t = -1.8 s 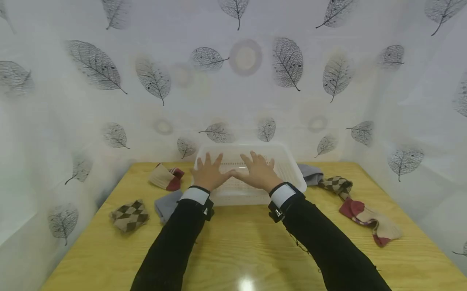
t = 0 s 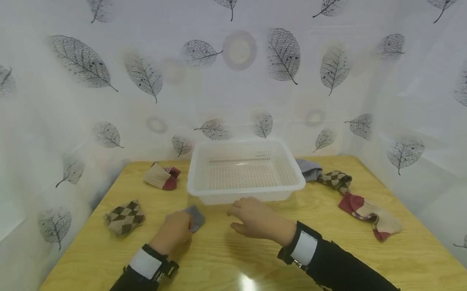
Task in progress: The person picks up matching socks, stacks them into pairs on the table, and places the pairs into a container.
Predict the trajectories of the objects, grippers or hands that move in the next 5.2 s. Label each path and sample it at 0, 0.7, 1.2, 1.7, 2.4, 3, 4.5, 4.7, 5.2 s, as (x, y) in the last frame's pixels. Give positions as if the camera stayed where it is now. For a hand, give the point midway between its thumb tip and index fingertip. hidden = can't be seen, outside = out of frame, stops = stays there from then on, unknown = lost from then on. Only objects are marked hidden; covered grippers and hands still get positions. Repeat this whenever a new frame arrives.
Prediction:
gray sock: (193, 218) (225, 234) (229, 236) (248, 223) (246, 220) (247, 216) (252, 216) (251, 217) (250, 223)
left hand: (186, 236) (217, 226) (217, 228) (216, 224) (238, 226) (242, 225) (247, 254) (246, 253) (223, 244)
right hand: (229, 222) (241, 216) (238, 225) (263, 223) (255, 229) (256, 223) (255, 239) (259, 236) (278, 213)

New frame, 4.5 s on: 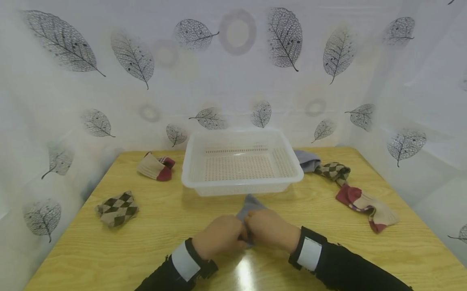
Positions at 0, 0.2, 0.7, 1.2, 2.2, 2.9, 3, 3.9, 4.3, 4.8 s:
gray sock: (248, 210) (247, 211) (247, 217) (249, 217) (246, 217) (248, 212) (248, 212) (246, 222) stops
left hand: (243, 248) (242, 247) (219, 238) (214, 235) (212, 241) (210, 215) (210, 210) (210, 208) (208, 206) (212, 227)
right hand: (251, 233) (255, 229) (275, 207) (286, 216) (278, 225) (286, 205) (286, 202) (276, 208) (275, 205) (270, 224)

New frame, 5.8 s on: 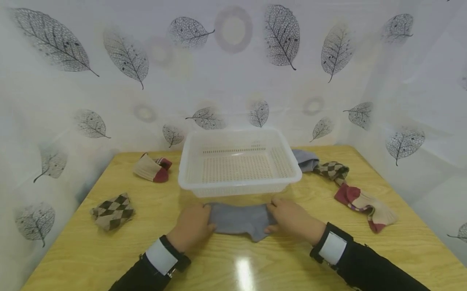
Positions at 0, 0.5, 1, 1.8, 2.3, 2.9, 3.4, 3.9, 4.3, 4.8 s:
gray sock: (241, 220) (244, 219) (247, 219) (244, 217) (247, 218) (247, 218) (231, 220) (226, 218) (242, 210) (242, 210)
gray sock: (305, 160) (305, 160) (305, 160) (303, 162) (308, 169) (294, 177) (254, 217) (253, 222) (259, 221) (265, 221)
left hand: (211, 222) (205, 223) (208, 227) (208, 227) (209, 227) (210, 227) (214, 228) (218, 226) (249, 213) (261, 219)
right hand: (268, 219) (298, 187) (317, 162) (314, 161) (315, 159) (304, 177) (266, 214) (267, 220) (271, 231) (269, 231)

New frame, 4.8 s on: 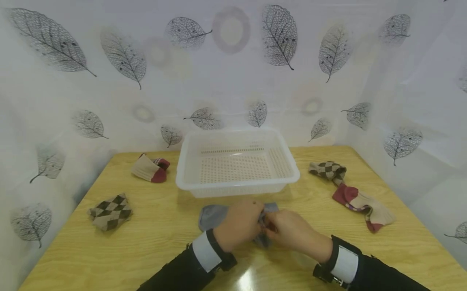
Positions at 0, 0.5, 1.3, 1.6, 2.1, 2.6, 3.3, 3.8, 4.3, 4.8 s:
gray sock: (263, 221) (252, 220) (255, 227) (253, 227) (250, 214) (247, 231) (247, 231) (247, 228) (245, 205) (245, 213)
left hand: (259, 220) (228, 219) (243, 227) (237, 222) (220, 209) (214, 244) (210, 236) (208, 234) (204, 206) (208, 205)
right hand: (267, 231) (276, 229) (267, 244) (272, 241) (283, 212) (284, 244) (285, 240) (288, 232) (285, 202) (280, 197)

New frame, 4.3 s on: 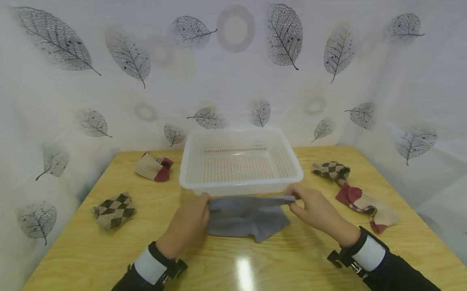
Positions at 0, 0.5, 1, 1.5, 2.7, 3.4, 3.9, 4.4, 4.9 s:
gray sock: (249, 205) (249, 213) (246, 222) (247, 220) (246, 219) (246, 220) (246, 219) (247, 216) (248, 211)
left hand: (208, 206) (211, 204) (212, 211) (211, 209) (208, 212) (209, 222) (211, 222) (208, 214) (206, 210)
right hand: (289, 202) (284, 197) (277, 209) (278, 209) (277, 213) (278, 215) (277, 211) (279, 209) (286, 201)

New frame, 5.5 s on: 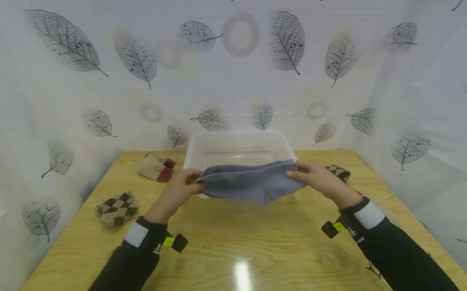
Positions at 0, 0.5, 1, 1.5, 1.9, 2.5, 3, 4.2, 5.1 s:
gray sock: (247, 171) (245, 162) (239, 162) (239, 166) (238, 170) (241, 170) stops
gray sock: (250, 184) (246, 154) (240, 156) (240, 161) (239, 165) (242, 165) stops
beige sock with red heel and toe: (156, 168) (156, 168) (156, 168) (156, 168) (156, 168) (156, 168) (156, 168) (158, 164) (204, 209)
left hand: (206, 181) (209, 149) (213, 148) (214, 157) (215, 158) (213, 149) (197, 132) (172, 186) (234, 254)
right hand: (286, 172) (276, 147) (263, 151) (264, 158) (265, 157) (267, 168) (267, 157) (248, 218) (253, 234)

